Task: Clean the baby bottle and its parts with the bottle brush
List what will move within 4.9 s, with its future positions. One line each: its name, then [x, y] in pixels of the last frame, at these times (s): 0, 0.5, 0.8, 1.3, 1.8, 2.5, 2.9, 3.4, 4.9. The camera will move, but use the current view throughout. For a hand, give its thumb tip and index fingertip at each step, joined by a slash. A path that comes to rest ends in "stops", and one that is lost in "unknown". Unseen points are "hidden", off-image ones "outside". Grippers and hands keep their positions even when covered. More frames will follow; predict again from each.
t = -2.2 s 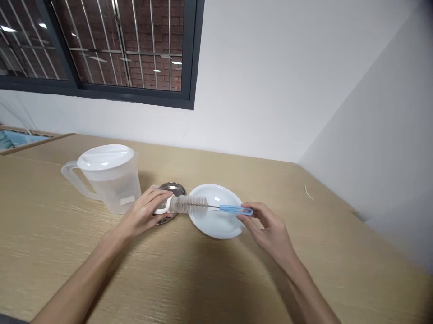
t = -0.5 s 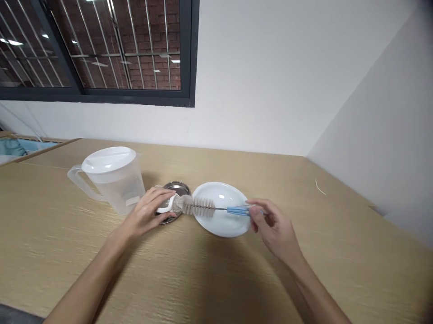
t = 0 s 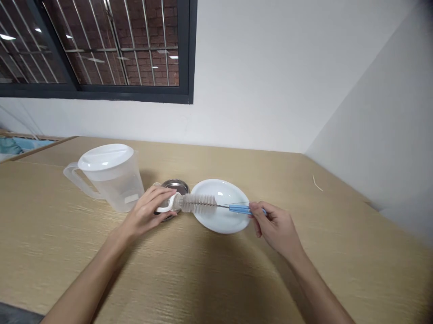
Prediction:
right hand: [251, 205]/[251, 220] [248, 208]/[246, 208] [247, 208]/[245, 203] [245, 208]/[246, 215] [250, 203]/[256, 223] [246, 205]/[245, 209] [243, 209]/[246, 201] [252, 202]/[252, 221] [254, 204]/[248, 213]

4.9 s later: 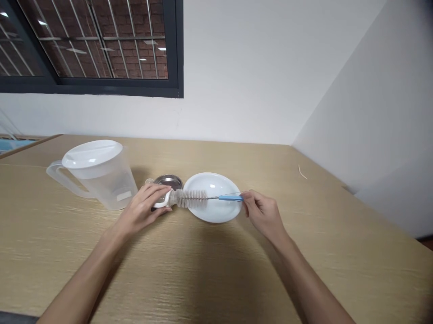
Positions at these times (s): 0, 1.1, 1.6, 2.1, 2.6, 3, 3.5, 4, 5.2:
baby bottle with white handles: [162, 198] [159, 197] [157, 195] [157, 196] [160, 196] [158, 192] [167, 198] [194, 236] [195, 233]
blue-handled bottle brush: [211, 198] [210, 198] [206, 194] [207, 196] [211, 196] [218, 192] [250, 173] hidden [220, 171]
left hand: [168, 207]/[173, 190] [167, 206]/[170, 187] [164, 204]/[167, 186] [165, 205]/[168, 186] [168, 206]/[171, 187] [161, 198]/[166, 182] [172, 213]/[167, 189] [192, 266]/[196, 216] [199, 247]/[199, 221]
right hand: [243, 193]/[238, 202] [245, 192]/[249, 212] [237, 198]/[235, 194] [237, 197]/[238, 189] [244, 189]/[248, 209] [247, 185]/[254, 205] [275, 178]/[272, 191] unknown

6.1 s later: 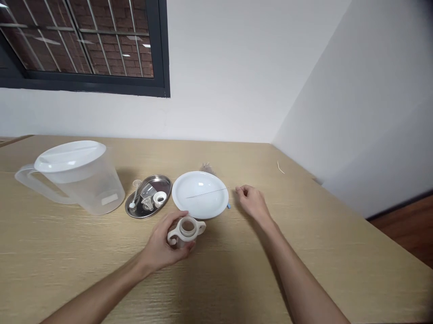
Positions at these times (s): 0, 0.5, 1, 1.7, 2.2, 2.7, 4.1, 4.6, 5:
baby bottle with white handles: [186, 232] [186, 233] [185, 232] [174, 219] [159, 194] [181, 186] [184, 183] [180, 185] [180, 186]
left hand: [189, 240]/[187, 214] [184, 246]/[182, 210] [184, 246]/[181, 212] [178, 224]/[165, 201] [164, 197]/[158, 182] [190, 195]/[194, 186] [198, 188]/[201, 184] [190, 191]/[194, 184] [187, 192]/[194, 183]
right hand: [238, 188]/[239, 197] [254, 181]/[247, 185] [265, 178]/[265, 193] [270, 175]/[268, 187] [270, 177]/[266, 189] [267, 175]/[261, 187] [262, 176]/[257, 187] stops

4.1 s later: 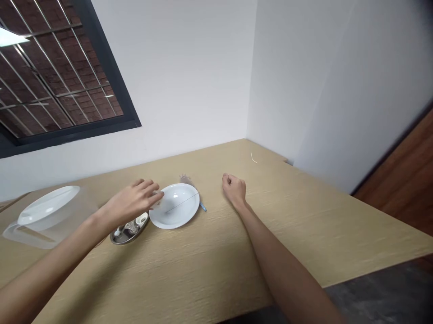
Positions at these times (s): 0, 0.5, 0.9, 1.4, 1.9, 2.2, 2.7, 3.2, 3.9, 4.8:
baby bottle with white handles: [147, 202] [145, 204] [145, 206] [129, 235] [146, 244] stops
left hand: [160, 203]/[164, 199] [154, 207]/[159, 200] [153, 209]/[159, 199] [133, 244]/[126, 220] [152, 255]/[144, 227] [154, 250]/[145, 226] [148, 256]/[142, 227] [109, 261]/[119, 250] [121, 284]/[126, 269] [130, 277]/[136, 275]
right hand: [226, 175]/[225, 186] [224, 175]/[224, 186] [224, 175]/[224, 187] [222, 178]/[223, 189] [220, 178]/[223, 190] stops

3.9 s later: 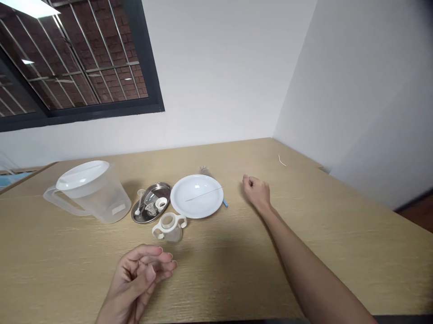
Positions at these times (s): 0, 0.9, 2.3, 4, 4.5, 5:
left hand: [155, 264]/[157, 250] [166, 259]/[166, 257] [175, 273]/[169, 255] unknown

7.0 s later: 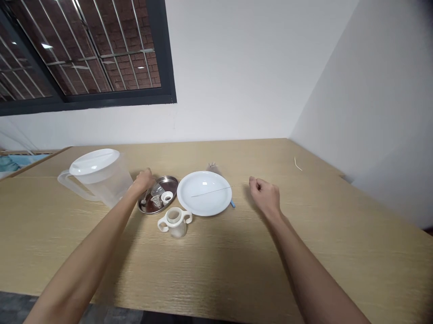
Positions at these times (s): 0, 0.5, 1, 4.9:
right hand: [251, 179]/[257, 193] [251, 179]/[255, 192] [249, 179]/[252, 193] [244, 179]/[246, 192]

